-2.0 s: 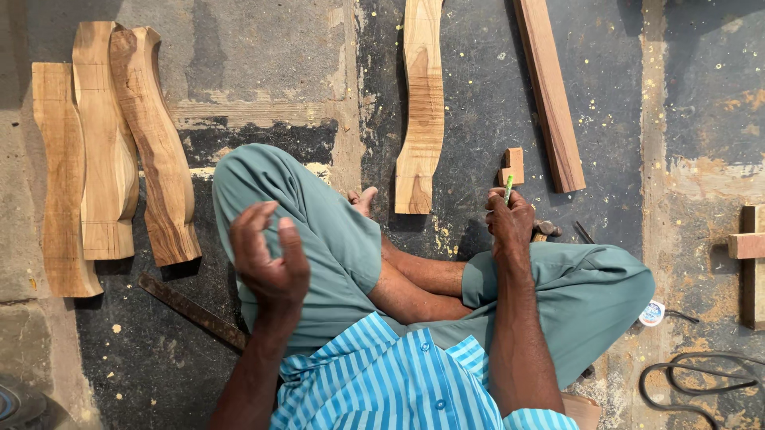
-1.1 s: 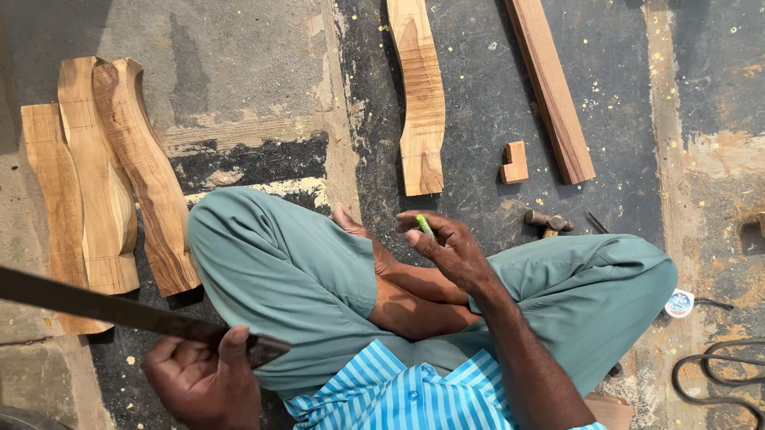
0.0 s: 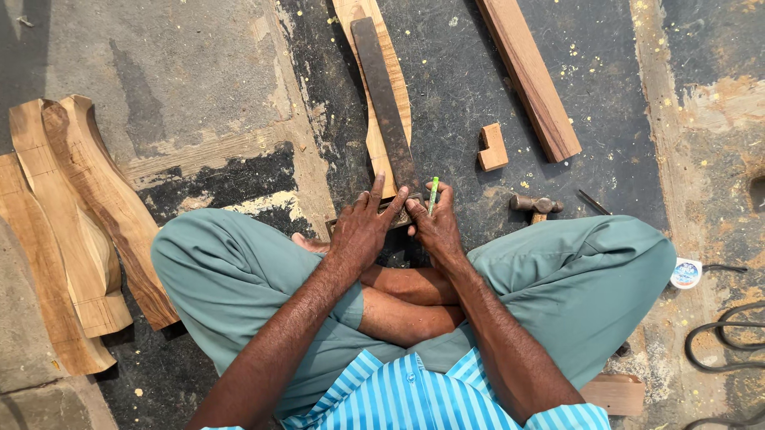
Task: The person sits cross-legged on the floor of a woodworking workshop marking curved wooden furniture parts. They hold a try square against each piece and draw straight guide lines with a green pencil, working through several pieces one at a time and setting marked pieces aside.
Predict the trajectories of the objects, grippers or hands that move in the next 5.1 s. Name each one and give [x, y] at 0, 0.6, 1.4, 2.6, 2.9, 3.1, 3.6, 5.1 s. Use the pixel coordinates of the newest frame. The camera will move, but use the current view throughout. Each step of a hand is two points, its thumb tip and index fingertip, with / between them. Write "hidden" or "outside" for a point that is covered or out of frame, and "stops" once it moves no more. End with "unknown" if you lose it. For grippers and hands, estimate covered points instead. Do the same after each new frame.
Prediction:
metal try square: [388, 123] [386, 118] [387, 115] [260, 107] stops
green pencil: [433, 196] [434, 190] [447, 183] [434, 173] [430, 170] [449, 190] stops
pale curved wooden leg: [392, 90] [392, 90] [392, 90] [388, 78] [375, 106] [377, 122] [384, 116] [385, 106]
small L-shaped wooden block: [493, 148] [493, 148] [493, 148] [438, 175] [434, 192] [400, 226] [412, 206] [395, 223]
left hand: [379, 217]/[405, 186] [393, 229]/[411, 172] [390, 229]/[409, 170] [384, 157]/[391, 180] [360, 184]/[384, 182] [365, 192]/[391, 191] [373, 183]/[396, 187] [379, 180]/[398, 202]
right hand: [409, 201]/[427, 184] [418, 191]/[420, 177] [441, 194]/[435, 189] [433, 194]/[433, 171] [430, 209]/[436, 179] [417, 233]/[408, 209] [425, 206]/[424, 186] [381, 221]/[403, 198]

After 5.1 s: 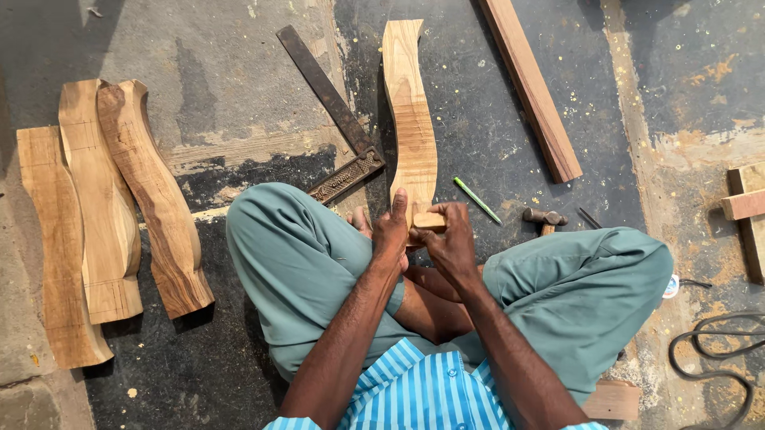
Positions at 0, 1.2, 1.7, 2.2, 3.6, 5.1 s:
pale curved wooden leg: [411, 128] [404, 130] [401, 128] [397, 143] [414, 147] [414, 147]
small L-shaped wooden block: [429, 221] [523, 185] stops
long straight wooden bar: [530, 84] [530, 84] [530, 84] [533, 56] outside [519, 23]
left hand: [399, 192]/[410, 218] [397, 195]/[410, 212] [397, 194]/[369, 199] [369, 193]/[385, 162] [564, 68]/[567, 29] [528, 72]/[520, 33]
right hand: [407, 225]/[428, 206] [503, 186]/[517, 182] [410, 215]/[415, 200] [521, 162]/[564, 143] [449, 138]/[442, 121] [439, 137]/[432, 130]

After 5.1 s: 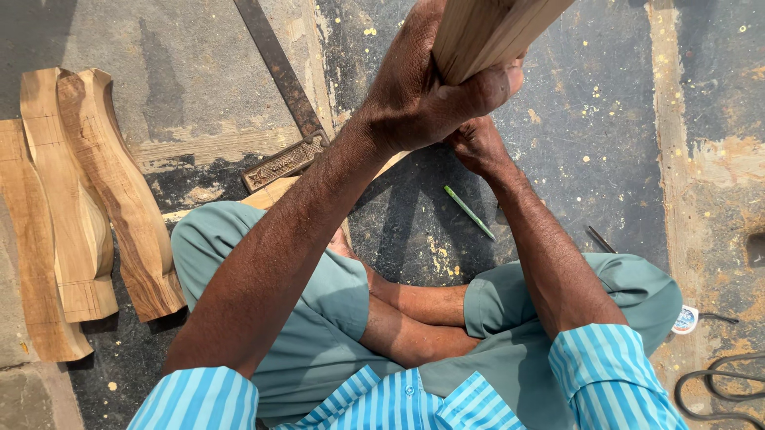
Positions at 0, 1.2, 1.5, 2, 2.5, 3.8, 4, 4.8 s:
green pencil: [470, 211] [470, 211] [470, 211] [470, 211] [470, 211] [520, 178] [494, 168] [452, 184]
long straight wooden bar: [484, 38] [516, 38] [490, 33] [482, 31] [452, 46] [471, 27] outside [466, 67]
left hand: [513, 90]/[511, 32] [521, 93]/[527, 39] [512, 88]/[511, 22] [507, 81]/[505, 18] [474, 89]/[477, 54] [488, 88]/[487, 73] [470, 106]/[452, 112] [397, 186]/[396, 211]
right hand: [436, 133]/[428, 124] [442, 126]/[442, 110] [438, 134]/[435, 127] [441, 134]/[432, 128] [490, 166]/[489, 162] [502, 180]/[496, 171] [482, 164]/[475, 154] [444, 182]/[448, 171]

